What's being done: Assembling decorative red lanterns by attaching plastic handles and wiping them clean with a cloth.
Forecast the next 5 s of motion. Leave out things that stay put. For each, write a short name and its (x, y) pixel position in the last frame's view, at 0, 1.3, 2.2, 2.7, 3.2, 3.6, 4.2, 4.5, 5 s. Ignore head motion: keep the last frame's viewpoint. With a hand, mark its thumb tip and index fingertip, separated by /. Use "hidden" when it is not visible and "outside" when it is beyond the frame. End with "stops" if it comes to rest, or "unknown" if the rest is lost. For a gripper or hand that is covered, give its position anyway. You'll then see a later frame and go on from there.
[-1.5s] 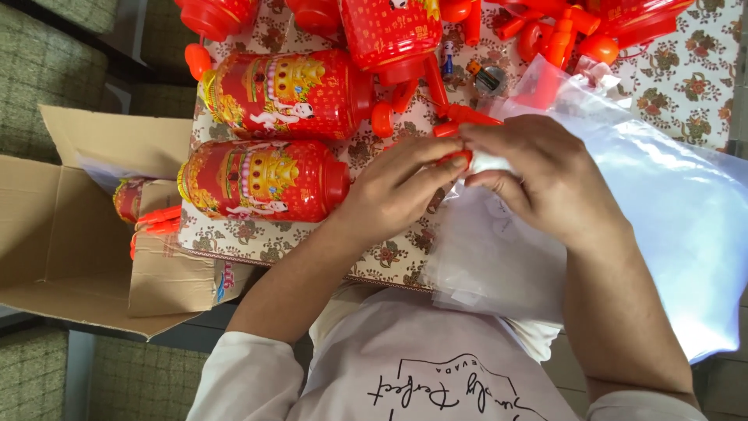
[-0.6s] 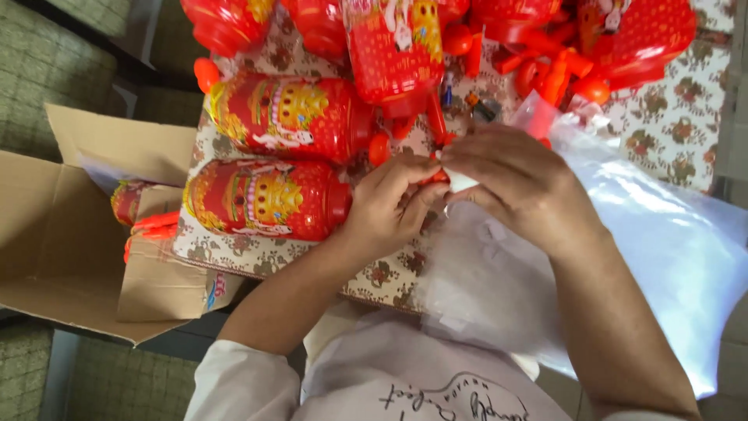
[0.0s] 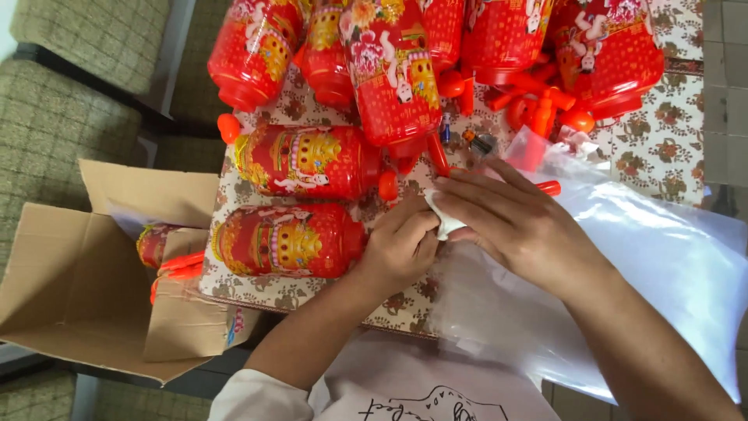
white wiping cloth: (445, 216) (495, 201) (497, 205) (493, 220) (516, 209) (526, 204) (493, 212) (485, 215) (578, 134)
red plastic handle stick: (491, 196) (471, 199) (468, 205) (470, 214) (478, 207) (485, 203) (470, 208) (466, 212) (493, 174)
left hand: (430, 217)/(435, 227) (455, 212)/(452, 194) (452, 219)/(448, 199) (461, 222)/(469, 211) (462, 218)/(458, 208) (446, 212)/(449, 197) (456, 212)/(463, 203) (461, 217)/(468, 215) (443, 209)/(432, 201)
right hand: (450, 236)/(438, 196) (494, 211)/(483, 178) (491, 205)/(489, 184) (489, 231)/(483, 200) (501, 220)/(494, 193) (521, 209)/(511, 183) (486, 220)/(480, 190) (475, 227)/(467, 192) (598, 143)/(559, 161)

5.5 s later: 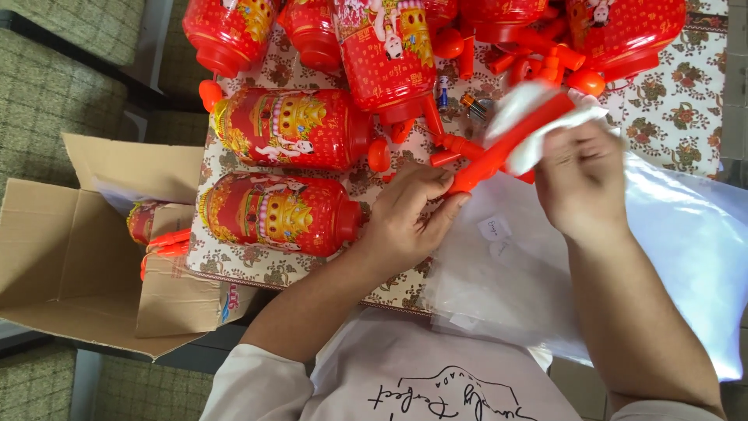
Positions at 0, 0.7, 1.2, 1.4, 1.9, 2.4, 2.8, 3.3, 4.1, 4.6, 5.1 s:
white wiping cloth: (540, 126) (559, 117) (511, 143) (477, 184) (465, 194) (460, 192) (465, 198) (462, 200) (476, 183) (476, 196) (509, 168)
red plastic handle stick: (508, 143) (492, 127) (539, 111) (474, 157) (431, 142) (430, 148) (438, 147) (447, 149) (440, 152) (435, 153) (546, 85)
left hand: (463, 199)/(445, 193) (454, 188)/(436, 181) (469, 194)/(463, 149) (445, 179)/(440, 121) (428, 147)/(441, 119) (443, 171)/(426, 137) (435, 166)/(444, 114) (442, 168)/(446, 129) (456, 175)/(454, 139) (449, 170)/(437, 144) (443, 182)/(431, 123)
right hand: (552, 128)/(518, 142) (550, 115)/(535, 137) (522, 139)/(500, 117) (480, 187)/(473, 191) (466, 202)/(440, 176) (460, 203)/(458, 208) (472, 198)/(463, 210) (464, 206)/(449, 215) (459, 195)/(461, 187) (477, 197)/(474, 200) (525, 170)/(488, 146)

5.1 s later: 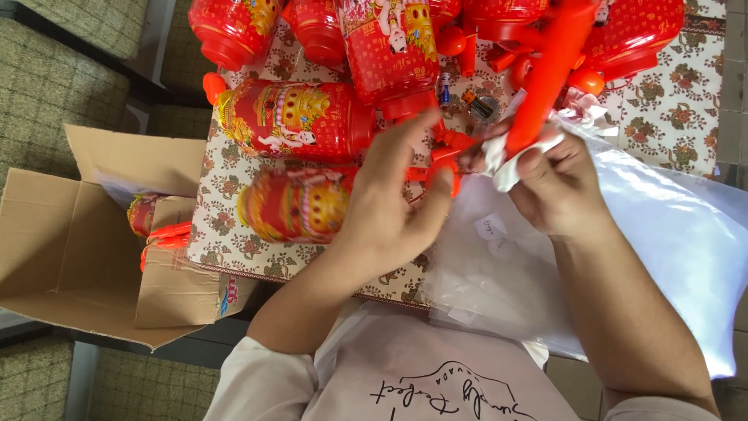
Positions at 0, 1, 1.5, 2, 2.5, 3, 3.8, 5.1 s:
white wiping cloth: (510, 159) (656, 77) (455, 170) (462, 167) (468, 172) (477, 170) (484, 165) (544, 141)
left hand: (444, 172)/(433, 113) (438, 195)/(455, 169) (428, 188)/(454, 150) (445, 193)/(444, 173) (440, 192)/(441, 188) (456, 189)/(479, 142) (469, 190)/(458, 156) (454, 190)/(455, 171)
right hand: (526, 160)/(489, 138) (656, 84)/(729, 35) (451, 185)/(447, 152) (467, 180)/(466, 150) (467, 182)/(464, 166) (497, 149)/(501, 187) (467, 178)/(456, 174) (573, 136)/(563, 136)

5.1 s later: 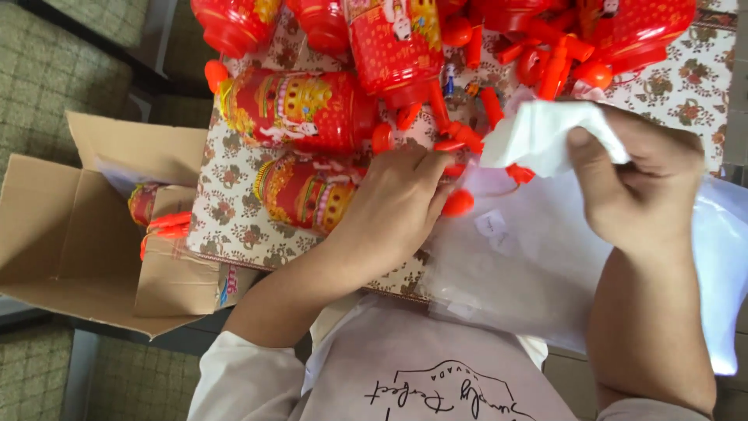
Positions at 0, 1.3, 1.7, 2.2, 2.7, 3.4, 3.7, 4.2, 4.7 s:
white wiping cloth: (549, 136) (421, 204) (431, 211) (486, 196) (482, 140) (495, 117) (476, 126) (478, 148) (512, 116)
red lantern with gold print and yellow tassel: (313, 193) (313, 193) (285, 202) (302, 207) (487, 76) (405, 80) (392, 60) (455, 99) (428, 85)
left hand: (457, 183)/(458, 164) (424, 260)/(425, 238) (339, 239)/(381, 212) (336, 262)/(347, 197) (416, 152)/(468, 96) (381, 160)/(425, 102) (402, 153)/(403, 80) (389, 148)/(455, 137) (439, 194)/(451, 119)
right hand: (579, 130)/(569, 131) (429, 218)/(410, 202) (437, 224)/(421, 203) (500, 195)/(459, 194) (462, 253)/(451, 184) (488, 206)/(503, 113) (467, 238)/(453, 166) (464, 274)/(440, 191) (479, 205)/(528, 109)

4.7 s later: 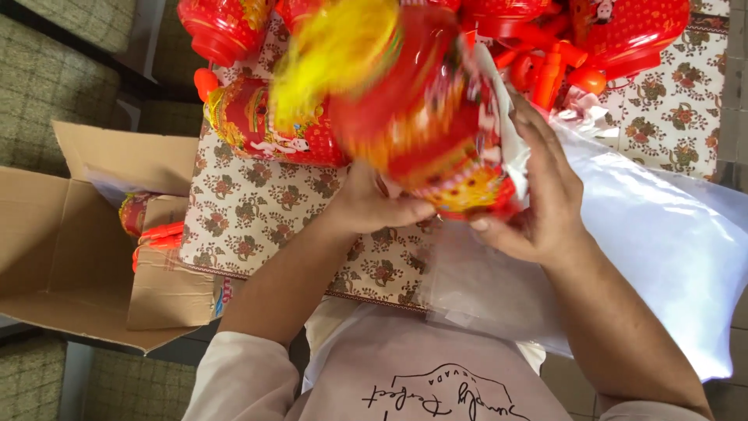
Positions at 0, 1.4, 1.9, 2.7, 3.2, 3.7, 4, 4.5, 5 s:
white wiping cloth: (507, 129) (507, 126) (458, 173) (544, 101) (514, 186) (521, 173) (535, 162) (526, 161) (479, 201)
red lantern with gold print and yellow tassel: (423, 117) (429, 152) (438, 157) (478, 161) (464, 153) (460, 151) (463, 159) (457, 179) (441, 186)
left hand: (435, 209)/(446, 133) (387, 167)/(422, 107) (397, 162)/(454, 128) (461, 234)/(446, 83) (461, 227)/(420, 96) (454, 218)/(415, 96) (454, 222)/(422, 96) (430, 236)/(432, 103) (440, 254)/(452, 103)
right hand: (476, 218)/(523, 122) (504, 205)/(496, 148) (466, 250)/(447, 188) (565, 166)/(534, 93) (494, 241)/(508, 188) (521, 233)/(524, 172) (547, 203)/(540, 160) (541, 201)/(528, 154) (480, 247)/(464, 201)

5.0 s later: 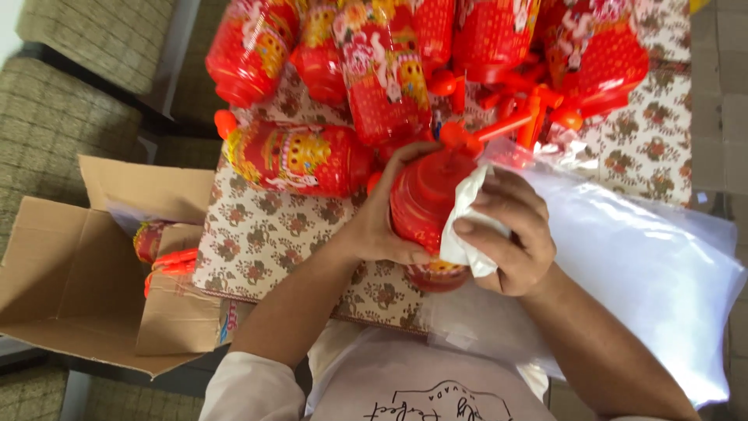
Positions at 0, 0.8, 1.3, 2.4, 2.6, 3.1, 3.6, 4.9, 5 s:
white wiping cloth: (467, 225) (469, 213) (477, 216) (492, 210) (483, 233) (475, 235) (487, 221) (485, 234) (477, 241)
left hand: (435, 272)/(443, 143) (425, 275)/(431, 150) (431, 279)/(426, 136) (429, 264)/(435, 147) (429, 271)/(439, 149) (432, 260)/(442, 148) (427, 278)/(442, 151) (435, 264)/(427, 148) (439, 265)/(431, 147)
right hand: (470, 265)/(455, 225) (472, 250)/(463, 213) (485, 252)/(473, 217) (498, 239)/(481, 208) (494, 273)/(473, 236) (484, 289)/(463, 243) (500, 252)/(478, 220) (470, 254)/(475, 216) (470, 263)/(473, 226)

